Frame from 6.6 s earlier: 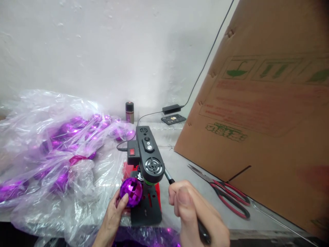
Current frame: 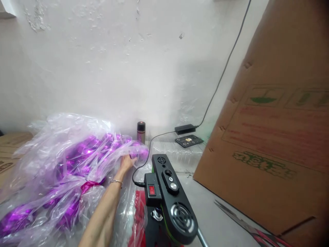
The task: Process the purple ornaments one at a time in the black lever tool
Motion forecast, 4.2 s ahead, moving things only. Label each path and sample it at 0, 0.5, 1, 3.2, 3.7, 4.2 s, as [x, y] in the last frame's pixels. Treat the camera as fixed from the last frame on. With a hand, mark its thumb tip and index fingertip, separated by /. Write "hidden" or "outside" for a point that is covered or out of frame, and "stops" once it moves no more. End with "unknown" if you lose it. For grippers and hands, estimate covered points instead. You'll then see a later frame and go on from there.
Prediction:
purple faceted ornament: hidden [122, 211] [151, 241] outside [165, 246] [163, 245]
left hand: [138, 154]/[134, 152] [115, 203]/[125, 200] outside/[141, 220] outside/[155, 221] outside/[155, 221] outside/[155, 218]

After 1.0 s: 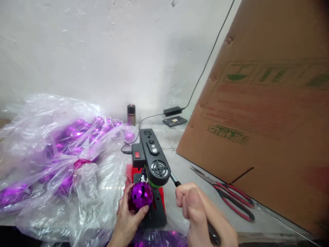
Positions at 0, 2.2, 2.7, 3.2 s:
purple faceted ornament: [140, 197] [151, 200] stops
black-handled press lever: [196, 211] hidden [185, 209] [191, 205]
left hand: [143, 202]/[133, 185] [154, 208]/[144, 184] stops

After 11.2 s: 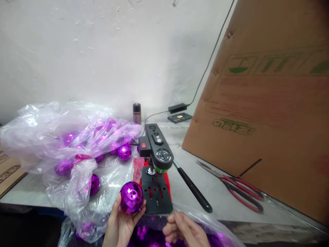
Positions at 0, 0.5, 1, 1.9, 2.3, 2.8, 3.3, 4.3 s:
purple faceted ornament: [132, 198] [138, 212] [134, 190] [146, 184] [145, 184] [149, 185] [153, 188] [157, 190]
left hand: [124, 195]/[131, 187] [128, 206]/[140, 207] [129, 187]/[128, 181] [148, 187]/[138, 174] [145, 184]/[137, 175] [150, 187]/[139, 177] [156, 194]/[143, 179] [160, 200]/[151, 178]

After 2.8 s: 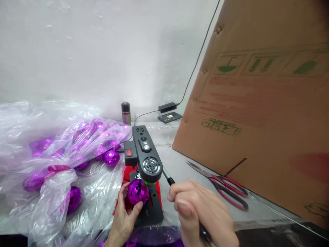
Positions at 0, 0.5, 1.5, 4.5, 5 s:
purple faceted ornament: [138, 193] [142, 195] [147, 197] hidden hidden
purple faceted ornament: [111, 158] [111, 158] [111, 158] [115, 157] [111, 169]
black-handled press lever: [187, 207] [188, 208] [180, 202] hidden hidden
left hand: [138, 196]/[128, 184] [146, 202]/[132, 185] [150, 208]/[141, 183] [115, 149]/[108, 152] [116, 168]/[108, 159]
right hand: [183, 197]/[177, 218] [180, 198]/[173, 213] [185, 207]/[179, 229] unknown

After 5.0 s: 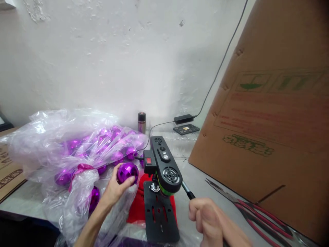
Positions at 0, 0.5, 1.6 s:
purple faceted ornament: [127, 175] [148, 206] [160, 206]
left hand: [133, 174]/[124, 165] [146, 206]/[139, 192] [160, 217]/[151, 191]

